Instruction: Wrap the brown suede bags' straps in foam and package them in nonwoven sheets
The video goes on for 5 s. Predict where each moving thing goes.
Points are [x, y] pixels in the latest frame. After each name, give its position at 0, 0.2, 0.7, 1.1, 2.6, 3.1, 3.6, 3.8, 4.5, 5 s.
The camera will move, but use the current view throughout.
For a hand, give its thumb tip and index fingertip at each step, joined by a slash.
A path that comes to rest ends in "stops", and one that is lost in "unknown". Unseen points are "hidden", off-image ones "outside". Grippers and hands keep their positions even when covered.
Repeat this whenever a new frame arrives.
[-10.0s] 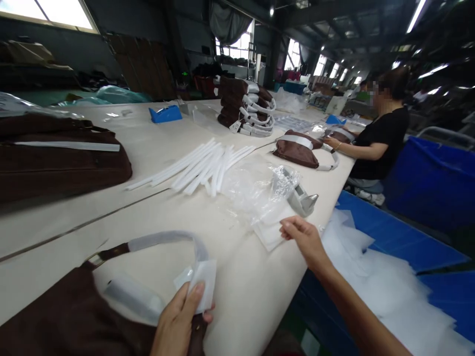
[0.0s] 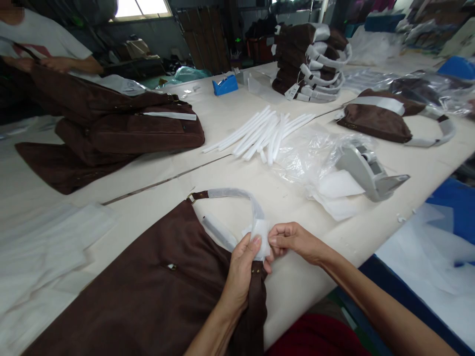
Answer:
brown suede bag: [156, 295] [158, 291] [149, 297] [136, 319] [221, 266] [210, 287] [197, 314] [194, 314] [178, 317] [190, 330]
small white foam sheet: [260, 239] [260, 239] [268, 238] [270, 240] [279, 230] [302, 243] stops
small white foam sheet: [340, 185] [340, 185] [340, 185] [340, 185] [340, 185] [334, 186] [380, 168] [354, 186] [226, 231] [226, 240]
left hand: [262, 237]/[267, 248] [261, 236]/[268, 244] [267, 233]/[256, 218] [266, 234]/[258, 220] unknown
right hand: [270, 241]/[274, 247] [263, 241]/[266, 247] [257, 235]/[255, 246] [268, 232]/[268, 249] [283, 246]/[277, 228] [337, 189]/[333, 183] [391, 169]/[385, 174] [361, 175]/[359, 179] [217, 201]/[221, 204] [228, 222]/[225, 210]

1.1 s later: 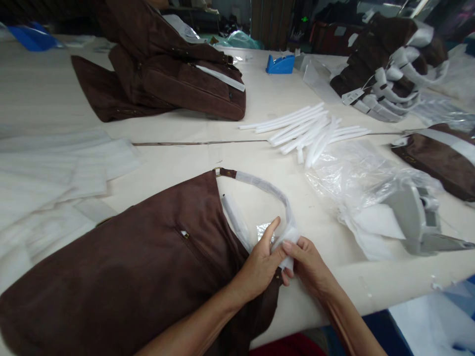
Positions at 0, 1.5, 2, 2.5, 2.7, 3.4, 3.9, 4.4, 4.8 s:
brown suede bag: [141, 272] [236, 256] [222, 274] [204, 297] [202, 296] [182, 290] [188, 305] [188, 327] [176, 335]
small white foam sheet: [289, 247] [304, 243] [328, 268] stops
small white foam sheet: [379, 222] [379, 222] [373, 218] [451, 223] [423, 235] [252, 220] [251, 230] [241, 223] [239, 231]
right hand: [292, 239]/[283, 255] [304, 261]/[302, 239] [378, 223]/[372, 214] [473, 232]/[451, 232] [447, 229]/[429, 228] [252, 186]/[252, 191] [255, 212]/[254, 198] [253, 221]/[250, 219] [248, 225]/[251, 226]

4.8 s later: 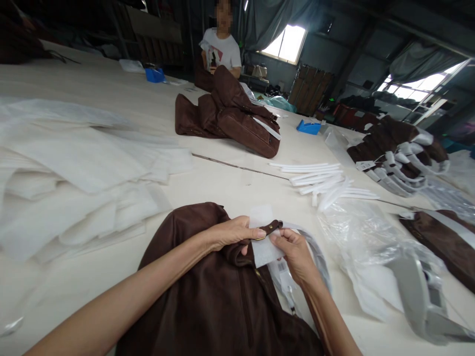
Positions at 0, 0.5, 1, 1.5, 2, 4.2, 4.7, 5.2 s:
brown suede bag: [208, 297] [211, 294] [216, 292] [225, 279] [225, 283] hidden hidden hidden
small white foam sheet: [265, 237] [265, 234] [261, 226] [264, 229] [266, 231] hidden hidden hidden
left hand: [271, 235]/[262, 244] [269, 232]/[262, 237] [273, 236]/[268, 239] [262, 225]/[265, 234] [266, 238]/[263, 240] unknown
right hand: [272, 236]/[271, 240] [283, 248]/[281, 231] [272, 234]/[273, 238] [269, 228]/[274, 238] [269, 232]/[266, 221] [470, 305]/[472, 317] outside [468, 344]/outside

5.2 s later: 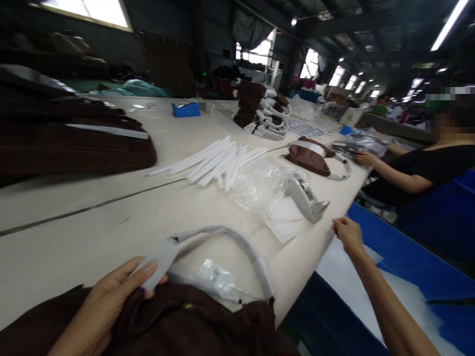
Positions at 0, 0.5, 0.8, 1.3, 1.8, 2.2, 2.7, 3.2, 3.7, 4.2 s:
small white foam sheet: hidden [167, 265] [163, 266] [161, 267] [159, 267] [158, 268] [166, 267] [166, 259] [116, 211] [114, 220]
right hand: [329, 214]/[335, 221] [173, 270]/[185, 275] [156, 272]/[176, 280] [158, 277]/[170, 282] [148, 271]/[147, 275] [146, 266]/[155, 268] [152, 271]/[161, 280] [178, 258]/[171, 263] [263, 344]/outside outside/[204, 338]

